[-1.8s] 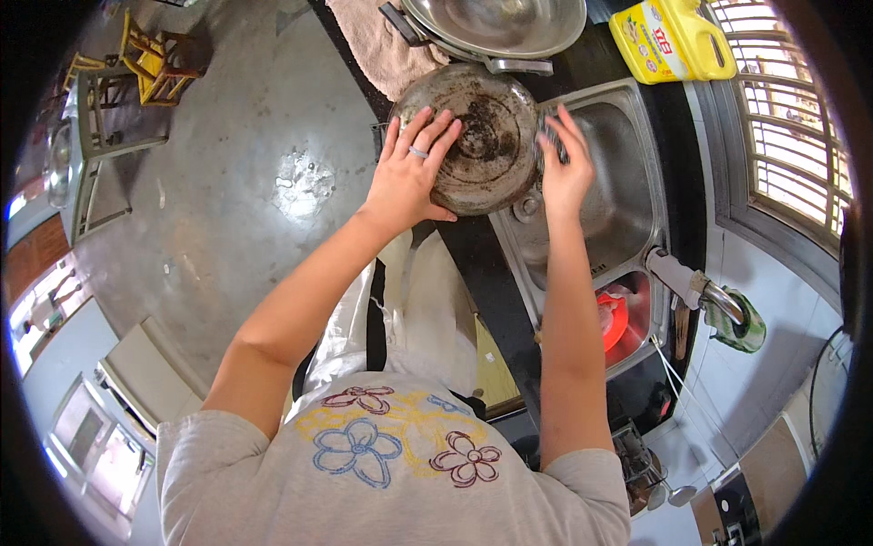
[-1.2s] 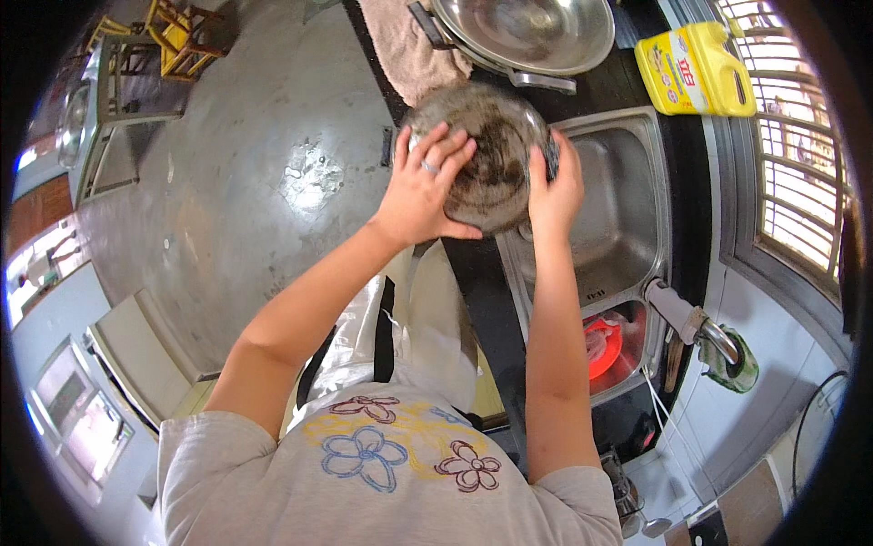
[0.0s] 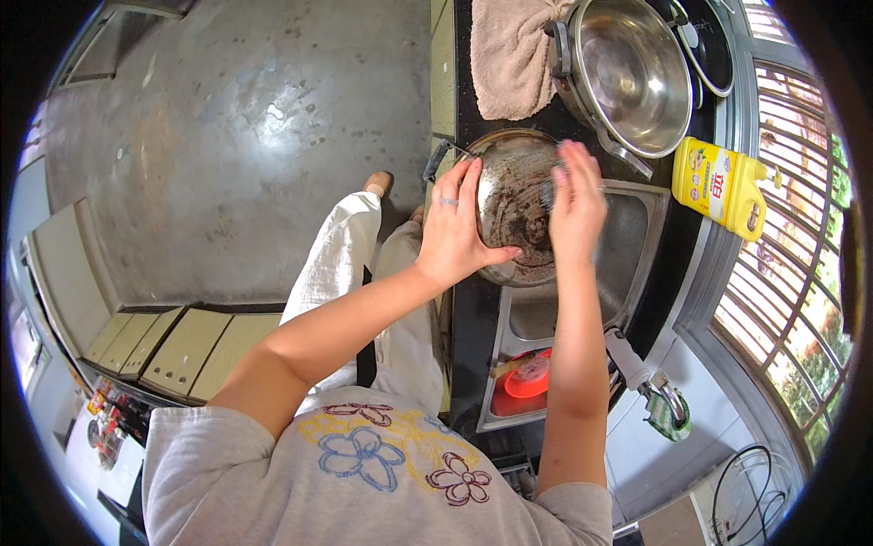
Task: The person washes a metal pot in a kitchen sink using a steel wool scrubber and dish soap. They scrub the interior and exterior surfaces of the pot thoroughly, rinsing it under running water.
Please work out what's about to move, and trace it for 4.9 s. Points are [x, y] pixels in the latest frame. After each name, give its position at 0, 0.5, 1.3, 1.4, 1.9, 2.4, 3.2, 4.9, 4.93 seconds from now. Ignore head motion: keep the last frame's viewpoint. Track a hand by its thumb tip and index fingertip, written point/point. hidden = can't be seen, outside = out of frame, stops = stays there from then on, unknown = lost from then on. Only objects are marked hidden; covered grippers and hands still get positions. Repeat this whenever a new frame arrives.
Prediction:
stained two-handled metal pot: [518, 206] [517, 208] [505, 231] [508, 237] [545, 233] [537, 247] [549, 236] [550, 230] [555, 224]
steel wool scrubber: [552, 187] [551, 185] [553, 243] [555, 239] [496, 260] [538, 276] [545, 287] [556, 307] [549, 293]
left hand: [513, 250]/[476, 158] [511, 247]/[475, 157] [473, 235]/[448, 205] [467, 215]/[473, 215] [496, 207]/[505, 227] [502, 220]/[517, 236] [504, 203]/[535, 208] [508, 195]/[547, 192] [516, 195]/[554, 191]
right hand: [545, 177]/[548, 151] [537, 182]/[539, 156] [561, 228]/[574, 206] [554, 225]/[566, 199] [511, 253]/[514, 238] [540, 261]/[557, 235] [559, 274]/[584, 252] [532, 311]/[595, 277] [526, 303]/[588, 264]

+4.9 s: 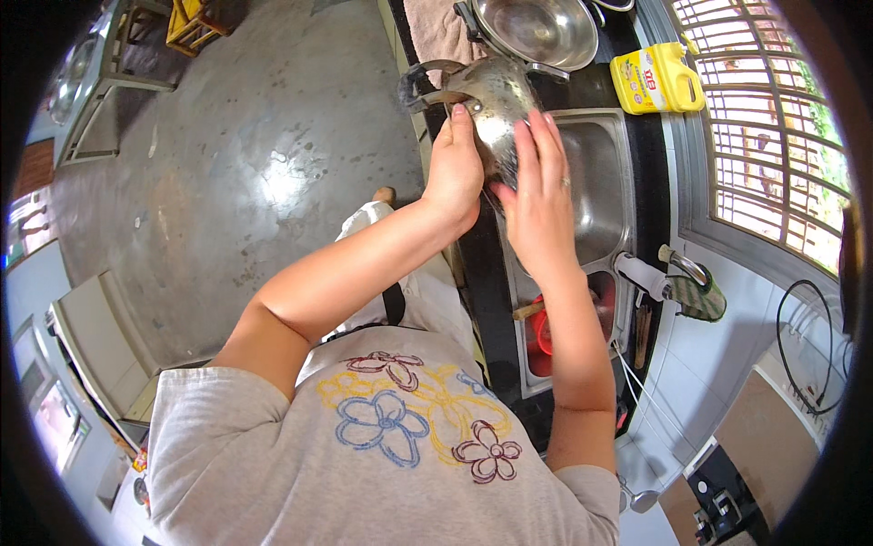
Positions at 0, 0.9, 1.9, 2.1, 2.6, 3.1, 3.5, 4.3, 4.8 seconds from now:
stained two-handled metal pot: [496, 123] [520, 140] [518, 164] [539, 171] [571, 187] [566, 219] [579, 184] [540, 182] [575, 152]
steel wool scrubber: [506, 164] [589, 211] [521, 181] [581, 138] [645, 152] [621, 171] [624, 149] [587, 137] [553, 148]
left hand: [457, 107]/[490, 104] [429, 98]/[469, 98] [478, 119]/[515, 126] [501, 154]/[525, 166] [518, 180]/[506, 204] [536, 182]/[525, 195] [571, 148]/[566, 161] [502, 133]/[528, 166] [518, 135]/[536, 161]
right hand: [498, 187]/[518, 124] [559, 213]/[611, 169] [512, 163]/[532, 113] [595, 113]/[594, 93] [644, 120]/[621, 102] [595, 161]/[616, 160] [622, 122]/[635, 106] [580, 138]/[607, 128] [546, 164]/[564, 146]

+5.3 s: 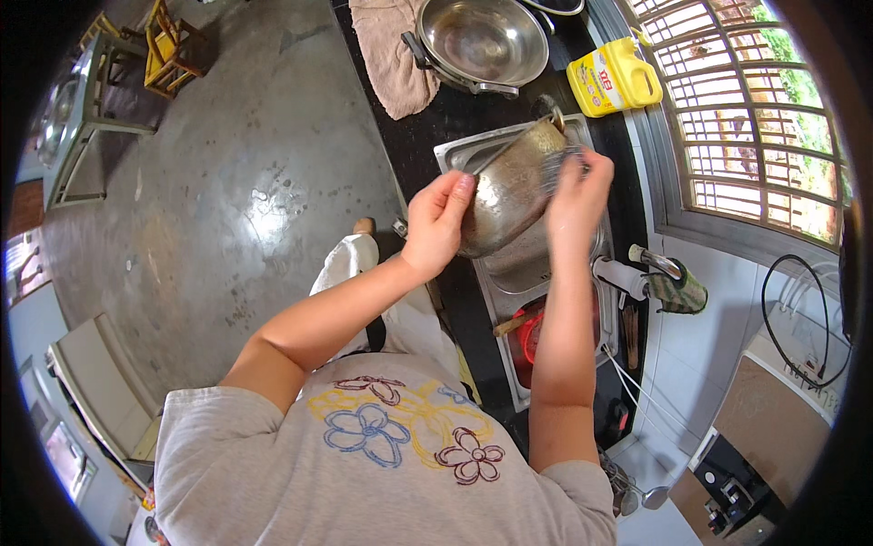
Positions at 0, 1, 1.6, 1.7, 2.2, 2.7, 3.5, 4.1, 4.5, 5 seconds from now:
stained two-handled metal pot: [511, 188] [514, 214] [531, 209] [535, 201] [538, 189] [536, 197] [537, 188] [520, 191] [517, 194] [524, 181]
steel wool scrubber: [561, 169] [538, 206] [554, 200] [562, 184] [576, 173] [557, 196] [597, 173] [577, 182] [581, 180] [610, 167]
left hand: [467, 178]/[477, 196] [502, 196]/[484, 214] [542, 180]/[528, 176] [538, 168]/[518, 175] [521, 144]/[510, 171] [529, 158]/[513, 185] [514, 157]/[501, 189] [480, 162]/[476, 189] [477, 161]/[465, 190] [446, 141]/[462, 165]
right hand: [569, 159]/[577, 157] [532, 190]/[551, 183] [544, 166]/[559, 158] [551, 159]/[567, 133] [570, 168]/[594, 149] [549, 191]/[568, 186] [593, 171]/[613, 176] [574, 174]/[590, 177] [569, 179]/[590, 179] [601, 165]/[616, 152]

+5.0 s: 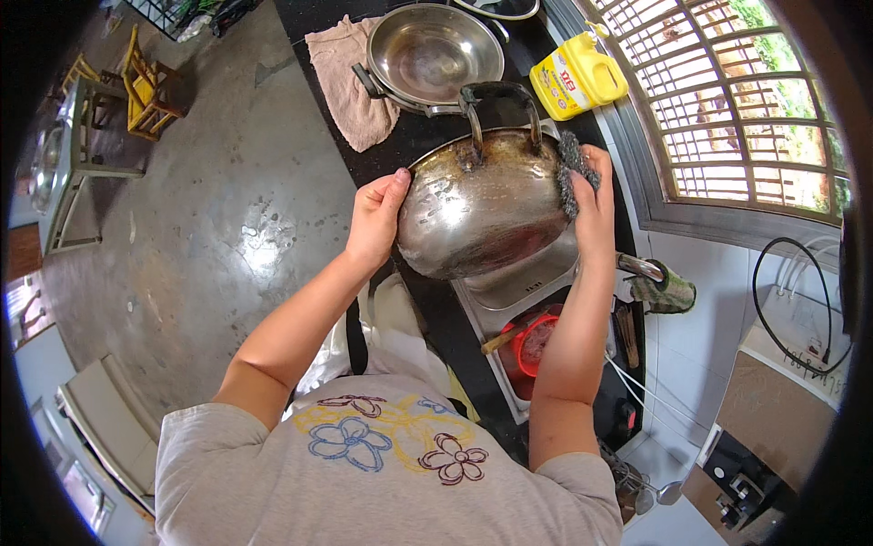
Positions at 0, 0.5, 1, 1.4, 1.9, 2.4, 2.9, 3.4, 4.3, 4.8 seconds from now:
stained two-handled metal pot: [484, 202] [503, 204] [500, 212] [485, 222] [498, 190] [503, 199] [504, 203] [500, 198] [538, 210] [534, 226]
steel wool scrubber: [574, 173] [576, 172] [574, 185] [528, 200] [528, 200] [501, 221] [495, 213] [511, 224] [541, 190] [559, 190]
left hand: [400, 172]/[420, 193] [494, 223]/[466, 195] [472, 186]/[461, 209] [470, 194]/[464, 209] [499, 217]/[489, 189] [511, 269]/[492, 200] [513, 254]/[484, 212] [509, 248]/[487, 205] [505, 204]/[538, 183] [523, 209]/[548, 183]
right hand: [564, 173]/[579, 157] [558, 170]/[587, 145] [561, 178]/[577, 171] [517, 200]/[534, 189] [530, 214]/[535, 174] [514, 233]/[504, 212] [502, 235]/[494, 213] [508, 234]/[510, 209] [572, 200]/[570, 211] [553, 231]/[552, 221]

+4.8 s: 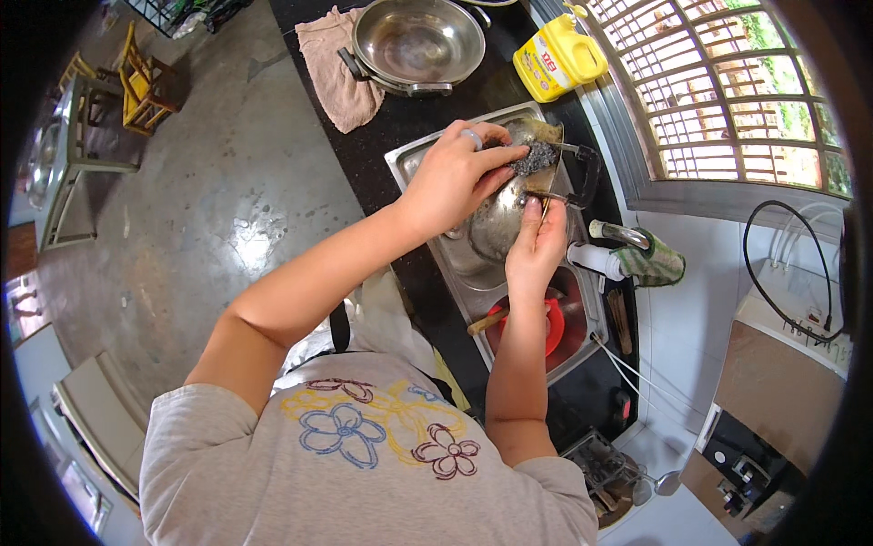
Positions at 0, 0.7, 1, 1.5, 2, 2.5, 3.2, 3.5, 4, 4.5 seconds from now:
stained two-handled metal pot: [513, 195] [501, 199] [506, 190] [502, 205] [529, 156] [518, 151] [519, 139] [534, 152] [503, 152] [466, 212]
steel wool scrubber: [535, 156] [527, 192] [515, 194] [527, 142] [530, 200] [534, 171] [433, 122] [466, 134] [512, 205] [488, 138]
left hand: [500, 176]/[523, 148] [496, 205]/[522, 192] [490, 221]/[510, 205] [510, 142]/[525, 130] [500, 217]/[523, 201] [503, 187]/[526, 170] [441, 135]/[431, 117] [461, 162]/[463, 141] [487, 229]/[514, 209] [479, 151]/[481, 140]
right hand: [532, 199]/[531, 191] [519, 208]/[516, 204] [520, 211]/[518, 204] [522, 230]/[527, 214] [571, 189]/[553, 175] [563, 179]/[551, 164] [587, 180]/[572, 155] [515, 157]/[535, 139] [540, 179]/[528, 169] [473, 203]/[487, 176]

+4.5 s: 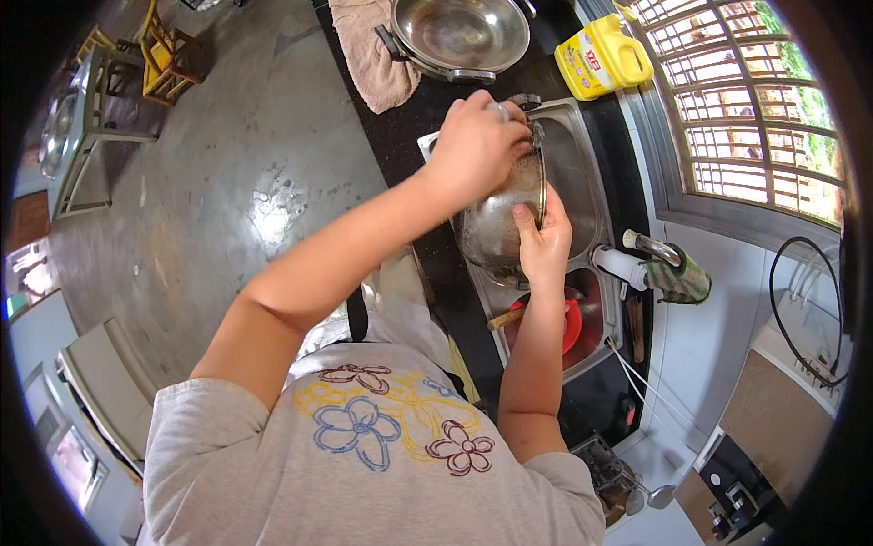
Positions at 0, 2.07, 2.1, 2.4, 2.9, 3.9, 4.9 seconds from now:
stained two-handled metal pot: [502, 209] [523, 205] [523, 206] [520, 213] [517, 214] [517, 212] [503, 243]
steel wool scrubber: [532, 134] [532, 129] [541, 137] [536, 139] [531, 146] [508, 128] [567, 188]
left hand: [521, 147]/[525, 136] [529, 137]/[540, 128] [535, 141]/[547, 132] [536, 158]/[554, 131] [519, 155]/[534, 140] [504, 136]/[512, 131] [549, 193]/[549, 179]
right hand: [512, 201]/[526, 173] [586, 185]/[583, 211] [586, 183]/[583, 210] [586, 189]/[575, 207] [586, 192]/[571, 200] [591, 196]/[595, 212] [582, 179]/[576, 184]

